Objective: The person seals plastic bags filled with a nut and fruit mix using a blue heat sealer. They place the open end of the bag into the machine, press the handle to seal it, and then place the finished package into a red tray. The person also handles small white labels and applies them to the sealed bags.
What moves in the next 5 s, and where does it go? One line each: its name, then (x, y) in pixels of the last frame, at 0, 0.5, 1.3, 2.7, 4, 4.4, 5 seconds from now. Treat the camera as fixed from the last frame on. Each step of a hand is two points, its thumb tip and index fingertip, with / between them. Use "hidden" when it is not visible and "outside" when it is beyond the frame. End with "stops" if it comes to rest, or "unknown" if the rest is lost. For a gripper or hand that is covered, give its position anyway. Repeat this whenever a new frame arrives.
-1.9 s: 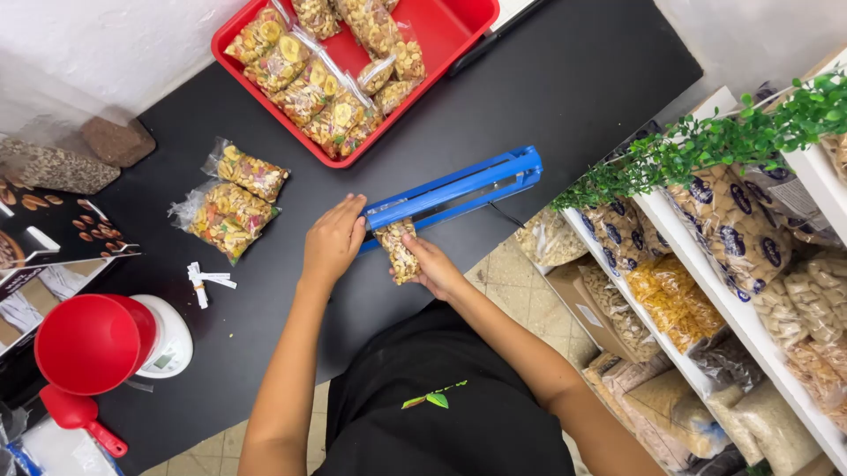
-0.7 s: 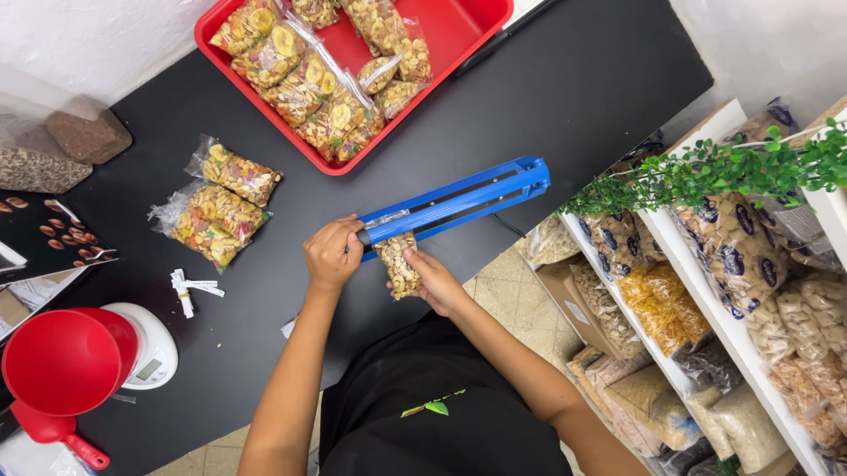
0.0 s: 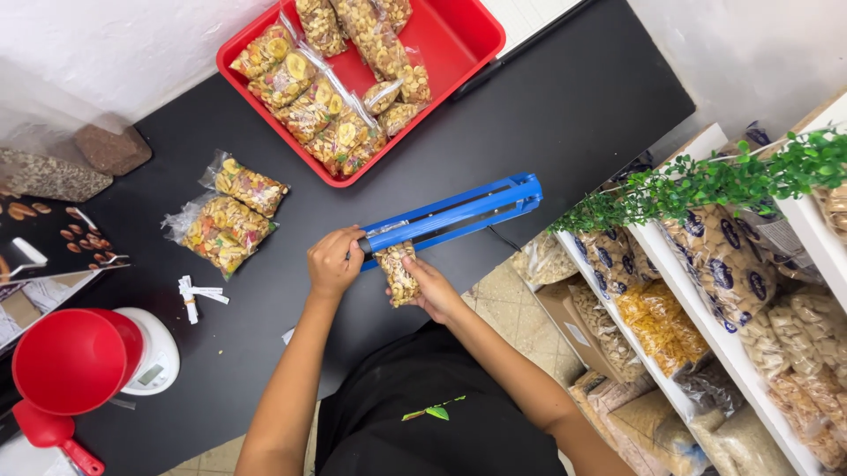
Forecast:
small clear bag of nut mix: (397, 271) (396, 271) (394, 273) (394, 285) (392, 289) stops
blue heat sealer: (443, 216) (440, 225) (428, 229) stops
left hand: (355, 237)/(364, 236) (361, 240)/(362, 241) (372, 240)/(362, 232) (382, 280)/(382, 270) (382, 283)/(384, 279) (380, 282)/(380, 282) (366, 279)/(365, 279)
right hand: (402, 254)/(394, 259) (401, 255)/(392, 258) (400, 256)/(391, 260) (394, 292)/(392, 257) (399, 277)/(402, 277) (394, 289)/(394, 282) (398, 283)/(404, 280)

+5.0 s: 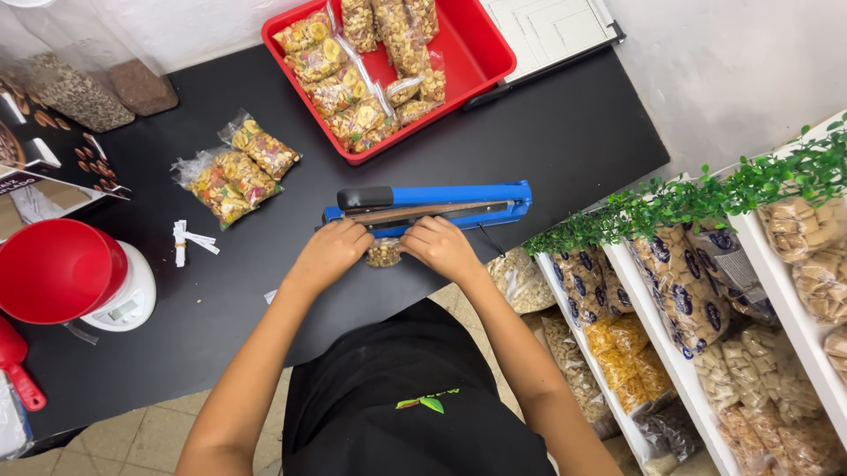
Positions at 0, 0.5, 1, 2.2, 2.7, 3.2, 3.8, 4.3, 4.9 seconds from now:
bundle of white labels: (273, 296) (303, 282) (324, 284) (379, 274) (378, 272) (380, 272) (387, 263) (394, 271) (393, 273)
left hand: (365, 243)/(364, 243) (310, 265)/(309, 254) (330, 290)/(331, 273) (384, 281)/(384, 269) (385, 280)/(386, 268) (386, 279)/(387, 267) stops
right hand: (397, 244)/(403, 243) (398, 247)/(402, 243) (372, 284)/(371, 282) (388, 277)/(388, 264) (390, 278)/(389, 270) (396, 270)/(394, 267) (402, 264)/(401, 264) stops

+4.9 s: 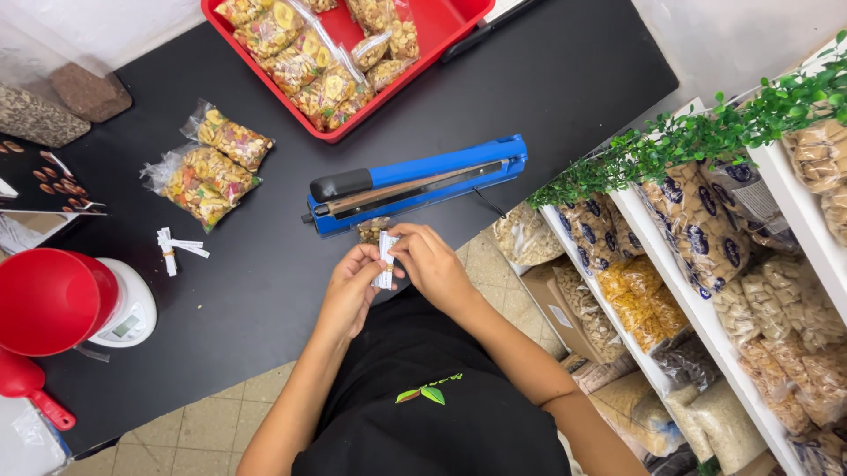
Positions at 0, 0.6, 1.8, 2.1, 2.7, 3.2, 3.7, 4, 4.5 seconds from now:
bundle of white labels: (385, 262) (385, 263) (311, 264) (284, 275) stops
single white label strip: hidden hidden (410, 226) (396, 223) (379, 224) (380, 222) (368, 225) stops
left hand: (386, 261)/(381, 257) (387, 263)/(382, 260) (309, 276)/(306, 262) (359, 238)/(359, 220) (366, 234)/(367, 228) stops
right hand: (391, 249)/(396, 251) (394, 245)/(400, 248) (424, 218)/(419, 217) (410, 223)/(412, 218) (390, 224)/(390, 221) (394, 218)/(397, 218) (380, 231)/(385, 228) stops

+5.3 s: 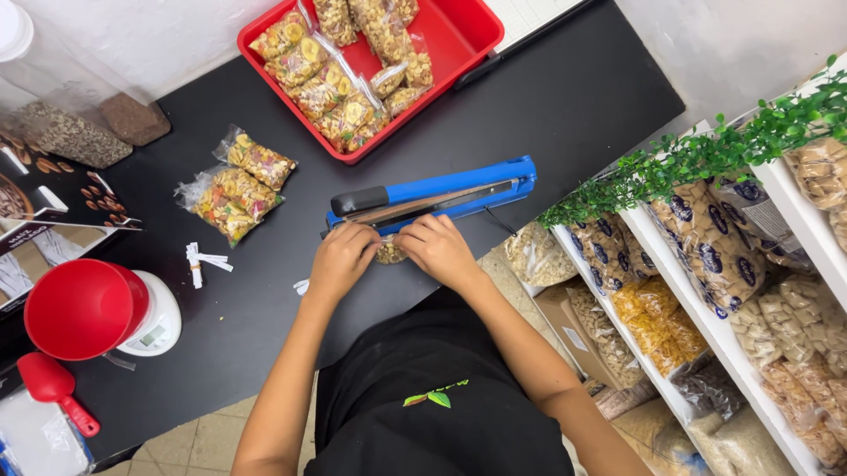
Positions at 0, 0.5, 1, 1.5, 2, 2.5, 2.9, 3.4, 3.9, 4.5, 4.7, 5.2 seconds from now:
small clear bag of nut mix: (389, 250) (387, 250) (386, 253) (389, 253) (395, 251) (393, 250) (408, 260) (416, 264) (413, 264) (411, 249) (416, 248) (420, 247)
single white label strip: (386, 238) (383, 239) (386, 239) (387, 242) (396, 238) (399, 238) (411, 244) (411, 243) (408, 239) (401, 218) (406, 217) (415, 214)
left hand: (377, 244)/(378, 241) (378, 245)/(379, 239) (380, 240)/(381, 238) (381, 241)/(383, 240) (392, 246)/(391, 240) (393, 241)/(396, 243) (405, 247)/(408, 247) (399, 239)/(402, 233) (389, 235)/(394, 231) (363, 190)/(372, 183) (368, 197)/(370, 192) (407, 220)/(411, 209)
right hand: (398, 244)/(398, 244) (396, 248)/(401, 245) (390, 244)/(396, 244) (392, 241)/(396, 241) (429, 256)/(435, 254) (721, 163)/(701, 117) (420, 283)/(417, 237) (409, 286)/(409, 252) (408, 265)/(407, 246) (415, 225)/(406, 230) (414, 222)/(407, 235) (402, 236)/(405, 236)

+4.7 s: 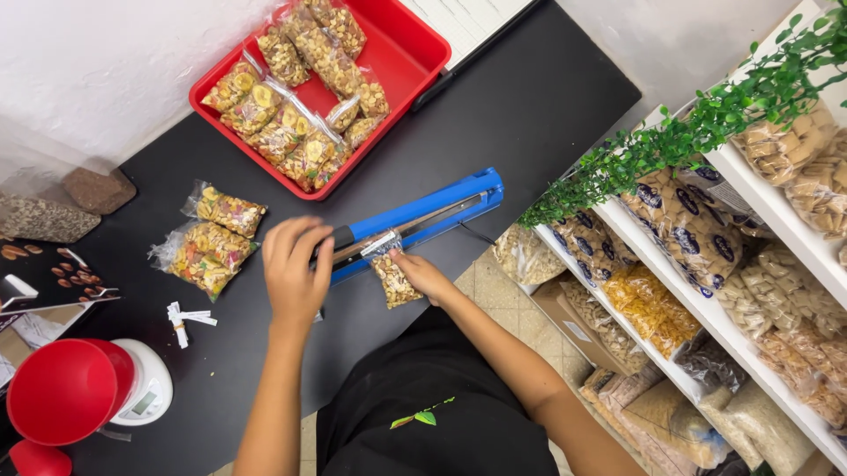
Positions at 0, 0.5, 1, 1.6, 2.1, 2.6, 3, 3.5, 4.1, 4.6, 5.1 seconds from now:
left hand: (329, 236)/(329, 231) (379, 247)/(381, 235) (382, 245)/(378, 237) (384, 246)/(384, 237) (384, 250)/(385, 243) (368, 245)/(369, 241) (284, 216)/(289, 205) (350, 237)/(342, 222) (347, 249)/(340, 238) (330, 236)/(342, 239) (325, 239)/(337, 236)
right hand: (387, 247)/(384, 259) (376, 263)/(381, 262) (376, 269)/(382, 260) (374, 273)/(383, 255) (375, 272)/(382, 256) (373, 270)/(381, 254) (379, 259)/(379, 260) (383, 252)/(383, 261) stops

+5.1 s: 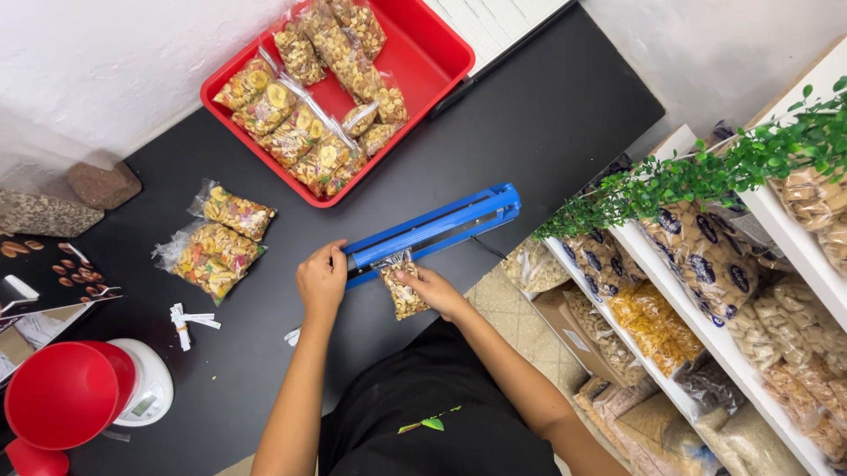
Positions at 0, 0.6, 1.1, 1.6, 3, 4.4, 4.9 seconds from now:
small clear bag of nut mix: (404, 287) (402, 285) (402, 286) (400, 288) (402, 287) (232, 214) (322, 80)
single white label strip: hidden hidden hidden hidden (392, 252) (196, 182) (317, 59)
left hand: (333, 249)/(345, 245) (332, 251)/(345, 249) (332, 248)/(346, 250) (342, 245)/(342, 248) (373, 271)/(376, 258) (194, 194)/(198, 196) (316, 71)/(312, 75)
right hand: (395, 268)/(394, 273) (395, 271)/(394, 272) (391, 287)/(395, 271) (387, 292)/(391, 271) (391, 278)/(392, 271) (575, 205)/(568, 194) (420, 274)/(423, 284)

